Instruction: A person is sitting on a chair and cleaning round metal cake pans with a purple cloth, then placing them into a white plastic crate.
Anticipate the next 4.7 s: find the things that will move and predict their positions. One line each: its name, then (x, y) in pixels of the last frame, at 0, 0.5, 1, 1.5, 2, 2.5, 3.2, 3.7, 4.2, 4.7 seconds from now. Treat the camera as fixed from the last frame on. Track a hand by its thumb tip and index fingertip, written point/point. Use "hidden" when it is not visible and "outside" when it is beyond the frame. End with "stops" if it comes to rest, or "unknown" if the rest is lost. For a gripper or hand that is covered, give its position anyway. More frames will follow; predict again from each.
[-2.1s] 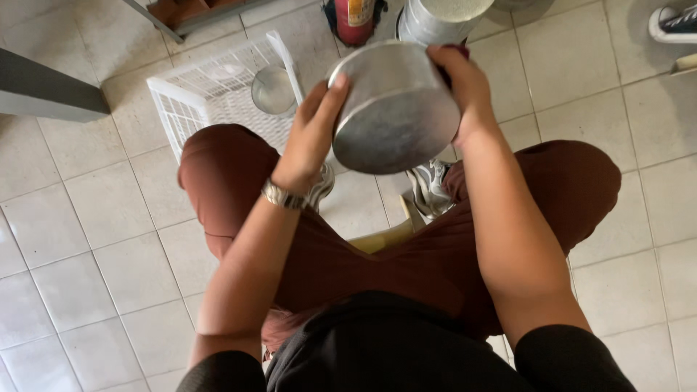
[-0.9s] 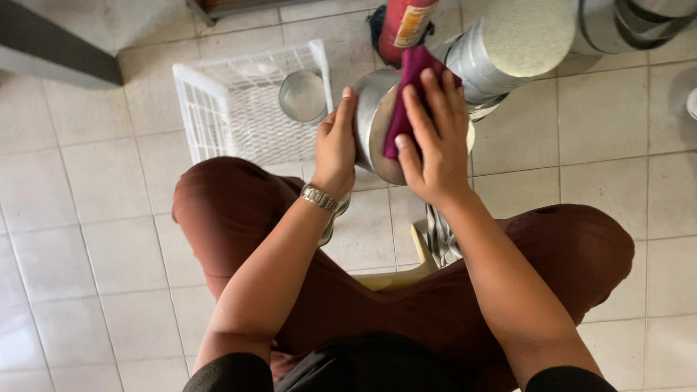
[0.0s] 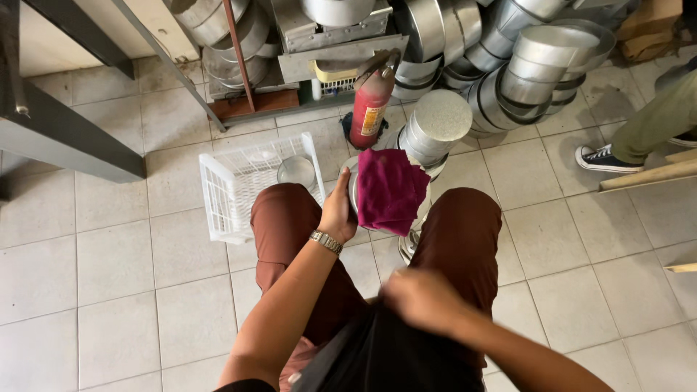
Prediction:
round metal cake pan: (381, 193) (384, 170) (386, 168) (381, 173) (380, 177) (370, 233) (358, 218) (341, 219) (358, 169) (379, 133)
purple cloth: (390, 191) (393, 164) (406, 146) (403, 145) (407, 148) (394, 216) (365, 195) (345, 198) (365, 196) (410, 121)
left hand: (349, 175)/(360, 187) (355, 146)/(368, 158) (359, 148)/(368, 164) (353, 156)/(361, 171) (356, 164)/(361, 184) (345, 218)/(346, 230) (330, 192)/(341, 201) (314, 199)/(326, 202) (318, 162)/(331, 168) (348, 115)/(359, 137)
right hand: (392, 310)/(386, 306) (401, 202)/(402, 180) (397, 168)/(406, 136) (392, 166)/(402, 133) (397, 175)/(408, 139) (400, 210)/(393, 201) (354, 214)/(362, 179) (333, 218)/(338, 183) (347, 238)/(352, 197) (396, 159)/(399, 124)

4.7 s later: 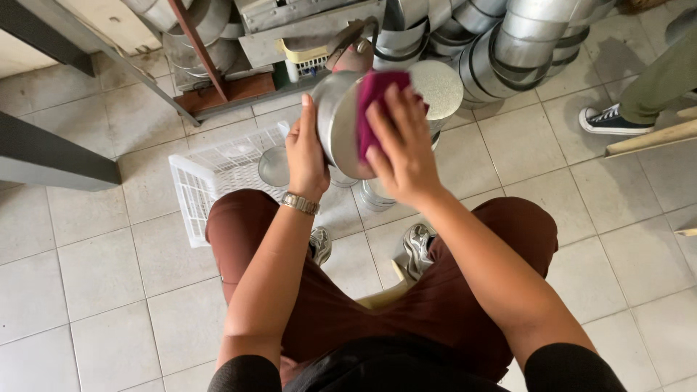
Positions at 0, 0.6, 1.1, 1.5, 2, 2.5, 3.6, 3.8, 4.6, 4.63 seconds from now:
round metal cake pan: (351, 124) (343, 136) (364, 149) (386, 138) (388, 154) (384, 135) (260, 140) (267, 152) (272, 162) (272, 162)
purple cloth: (382, 109) (349, 106) (401, 156) (412, 149) (427, 140) (431, 124) (396, 165) (394, 173) (396, 178) (396, 178)
left hand: (311, 106)/(328, 130) (321, 123)/(329, 159) (321, 149)/(326, 172) (336, 151)/(356, 148) (380, 165)/(370, 133) (384, 164)/(346, 111) (281, 166)/(250, 116) (290, 179)/(268, 139) (295, 188)/(276, 148) (295, 188)/(277, 148)
right hand: (370, 155)/(370, 115) (350, 150)/(339, 123) (405, 136)/(392, 134) (423, 123)/(407, 130) (430, 126)/(431, 148) (434, 111)/(426, 123) (411, 135)/(400, 146) (408, 144)/(395, 153) (406, 151)/(399, 158) (405, 151)/(399, 158)

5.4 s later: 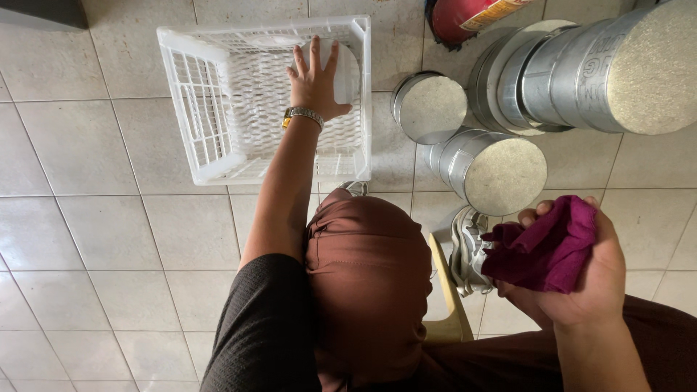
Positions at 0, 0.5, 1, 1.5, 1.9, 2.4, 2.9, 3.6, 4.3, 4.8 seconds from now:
round metal cake pan: (430, 107) (430, 107) (430, 107) (430, 107) (430, 107) (436, 103) (569, 48) (642, 196) (562, 128) (562, 127)
purple cloth: (542, 246) (541, 246) (577, 244) outside outside outside outside (683, 213) (645, 262) outside
left hand: (352, 116)/(336, 49) (353, 115)/(332, 49) (353, 114)/(332, 47) (427, 88)/(453, 57) (424, 157)/(481, 97) (424, 156)/(473, 100) (585, 105)/outside (422, 263)/(419, 247) (511, 143)/(525, 124) (506, 148)/(517, 129)
right hand: (585, 206)/(558, 217) (586, 206)/(559, 217) (646, 214)/(592, 207) outside outside outside outside (653, 206)/(646, 219) (657, 267)/(656, 228) outside

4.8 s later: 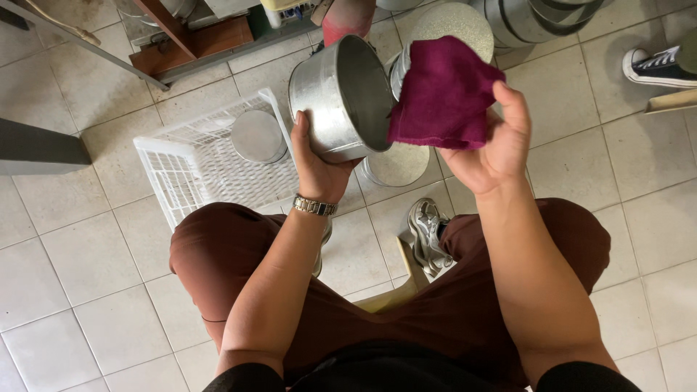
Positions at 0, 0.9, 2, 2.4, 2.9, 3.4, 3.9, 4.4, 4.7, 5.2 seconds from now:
round metal cake pan: (342, 99) (365, 120) (361, 113) (381, 130) (376, 129) (361, 126) (374, 135) (372, 129) (368, 126) (368, 134)
purple cloth: (444, 94) (394, 166) (417, 109) (397, 124) (373, 142) (367, 153) (392, 179) (413, 110) (379, 154) (413, 116)
left hand: (295, 114)/(327, 111) (338, 117)/(348, 117) (324, 114)/(340, 117) (337, 124)/(369, 129) (328, 119)/(370, 130) (316, 116)/(349, 129) (357, 129)/(355, 125) (342, 116)/(363, 131) (332, 113)/(351, 128) (349, 120)/(350, 134)
right hand: (480, 93)/(469, 84) (378, 163)/(374, 167) (422, 110)/(412, 108) (384, 156)/(371, 132) (379, 173)/(370, 169) (374, 182)/(363, 176) (358, 161)/(353, 144) (428, 111)/(417, 103) (380, 170)/(380, 181) (391, 158)/(388, 148)

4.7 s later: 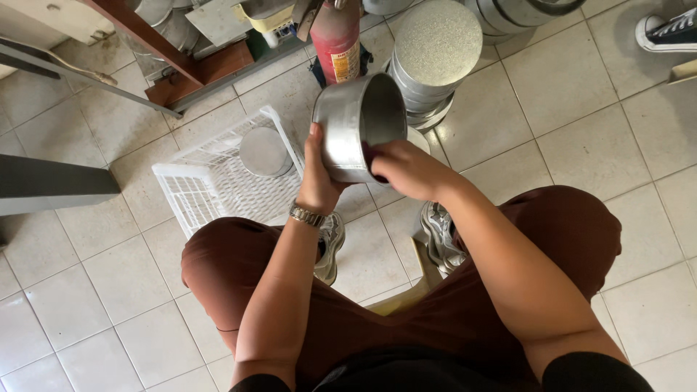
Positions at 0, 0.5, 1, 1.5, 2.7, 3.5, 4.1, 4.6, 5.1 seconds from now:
round metal cake pan: (359, 128) (360, 137) (363, 129) (371, 125) (357, 149) (355, 145) (365, 161) (349, 148) (356, 148)
purple cloth: (371, 155) (402, 114) (403, 126) (442, 95) (359, 129) (389, 179) (400, 117) (379, 112) (397, 117)
left hand: (318, 121)/(345, 132) (335, 126)/(345, 138) (344, 136)/(331, 128) (404, 195)/(348, 127) (309, 137)/(319, 174) (285, 143)/(317, 136) (348, 145)/(345, 165) (301, 135)/(310, 175) (307, 139)/(312, 181)
right hand: (374, 171)/(376, 181) (385, 157)/(382, 148) (404, 117)/(392, 125) (426, 90)/(418, 109) (349, 191)/(339, 153) (388, 142)/(371, 144) (401, 128)/(389, 124) (380, 148)/(374, 124) (403, 118)/(390, 117)

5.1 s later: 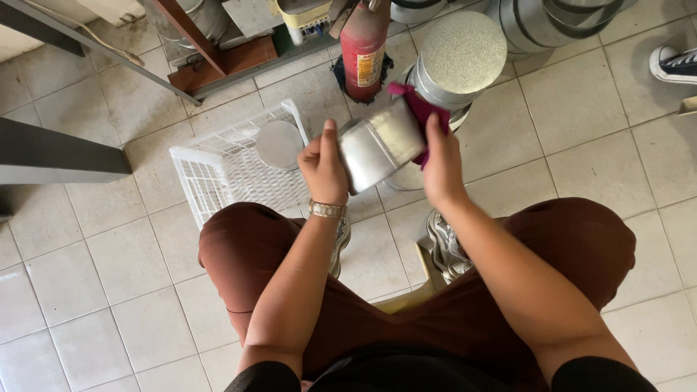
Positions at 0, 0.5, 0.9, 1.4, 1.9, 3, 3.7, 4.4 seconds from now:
round metal cake pan: (380, 145) (372, 145) (406, 141) (375, 145) (364, 147) (368, 134) (396, 142) (381, 133)
purple cloth: (423, 118) (420, 121) (471, 103) (389, 118) (373, 132) (381, 128) (381, 146) (403, 171)
left hand: (333, 132)/(334, 173) (322, 139)/(325, 157) (319, 130)/(356, 124) (353, 126)/(356, 137) (334, 127)/(343, 138) (318, 132)/(337, 136) (344, 139)/(361, 162) (339, 145)/(358, 163)
right hand: (430, 118)/(415, 118) (433, 117)/(416, 113) (451, 111)/(443, 112) (386, 160)/(377, 129) (368, 191)/(350, 160) (385, 160)/(371, 141) (362, 198)/(358, 144) (425, 112)/(408, 118)

